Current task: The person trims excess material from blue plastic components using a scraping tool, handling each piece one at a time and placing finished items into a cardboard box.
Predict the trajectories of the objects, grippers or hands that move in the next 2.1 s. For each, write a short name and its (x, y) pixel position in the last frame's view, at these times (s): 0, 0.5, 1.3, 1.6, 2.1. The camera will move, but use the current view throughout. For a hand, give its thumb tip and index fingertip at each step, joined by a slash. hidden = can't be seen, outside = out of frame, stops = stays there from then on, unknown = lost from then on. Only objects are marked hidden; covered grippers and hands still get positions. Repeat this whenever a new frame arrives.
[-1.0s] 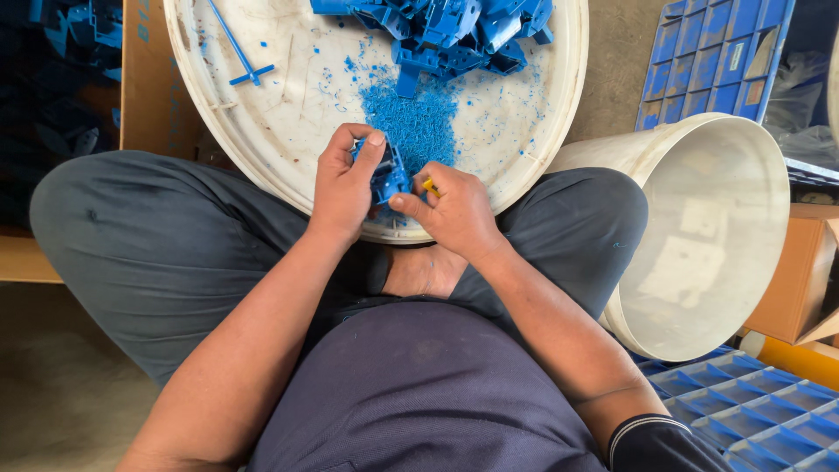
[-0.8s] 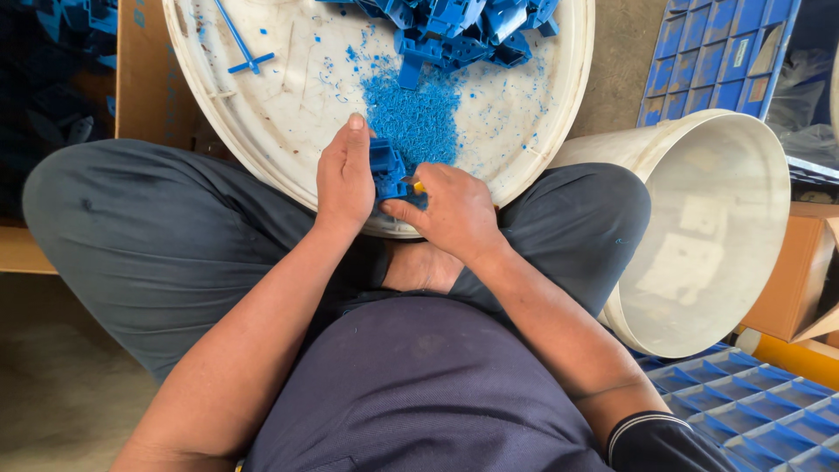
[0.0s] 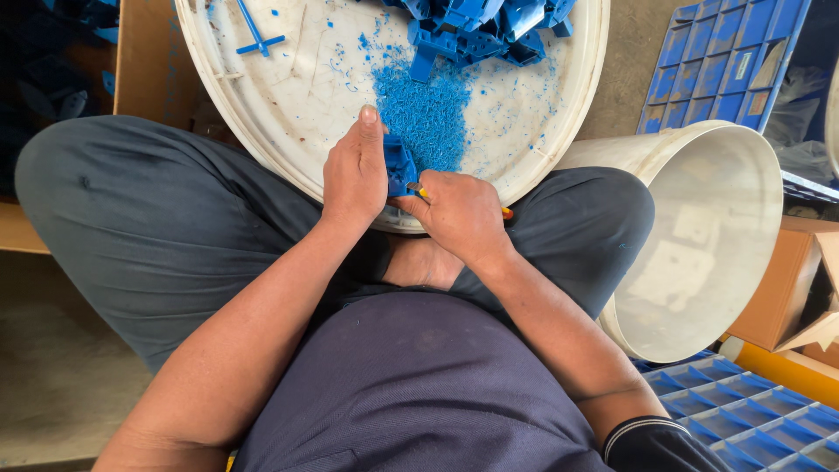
blue plastic component: (399, 168) (392, 164) (417, 148) (403, 134) (398, 78)
yellow-handled scraping tool: (446, 199) (441, 194) (446, 159) (437, 136) (431, 148)
left hand: (367, 112)/(387, 137) (346, 112)/(386, 137) (435, 138)/(421, 119) (393, 94)/(403, 109) (399, 25)/(393, 16)
right hand: (394, 202)/(430, 202) (396, 212)/(430, 198) (418, 162)/(435, 165) (418, 134)/(414, 137) (429, 150)/(411, 142)

